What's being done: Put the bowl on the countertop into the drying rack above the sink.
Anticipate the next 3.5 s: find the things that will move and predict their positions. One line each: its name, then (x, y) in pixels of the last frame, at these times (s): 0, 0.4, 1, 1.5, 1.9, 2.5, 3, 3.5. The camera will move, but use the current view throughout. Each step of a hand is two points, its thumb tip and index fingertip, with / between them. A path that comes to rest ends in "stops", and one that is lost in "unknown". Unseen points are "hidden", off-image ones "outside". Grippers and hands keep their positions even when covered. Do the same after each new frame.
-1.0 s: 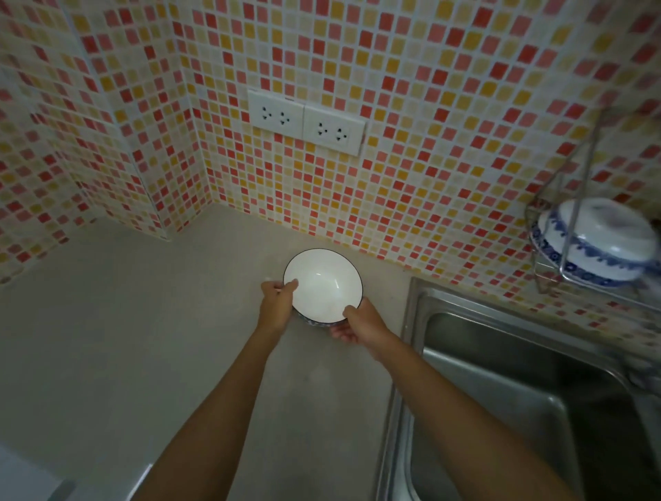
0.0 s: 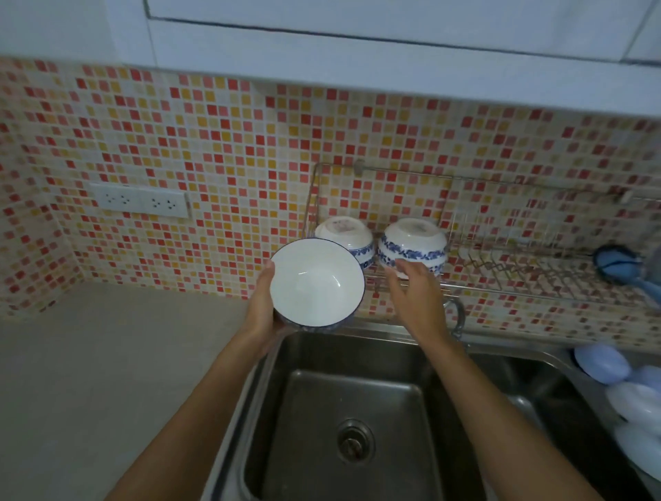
white bowl with blue floral trim: (317, 284) (341, 252) (365, 191) (352, 221) (352, 233) stops
left hand: (272, 261)/(291, 259) (292, 230)/(309, 228) (370, 190)/(347, 163) (374, 244)/(364, 210) (369, 257)/(362, 218) (365, 261)/(365, 228) (356, 254)/(346, 231) (352, 273)/(339, 242)
right hand: (388, 270)/(394, 262) (408, 275)/(420, 261) (407, 278)/(418, 260) (408, 277)/(419, 259) (407, 276)/(420, 259) (408, 277)/(420, 258) (409, 276)/(416, 259) (408, 278)/(418, 264)

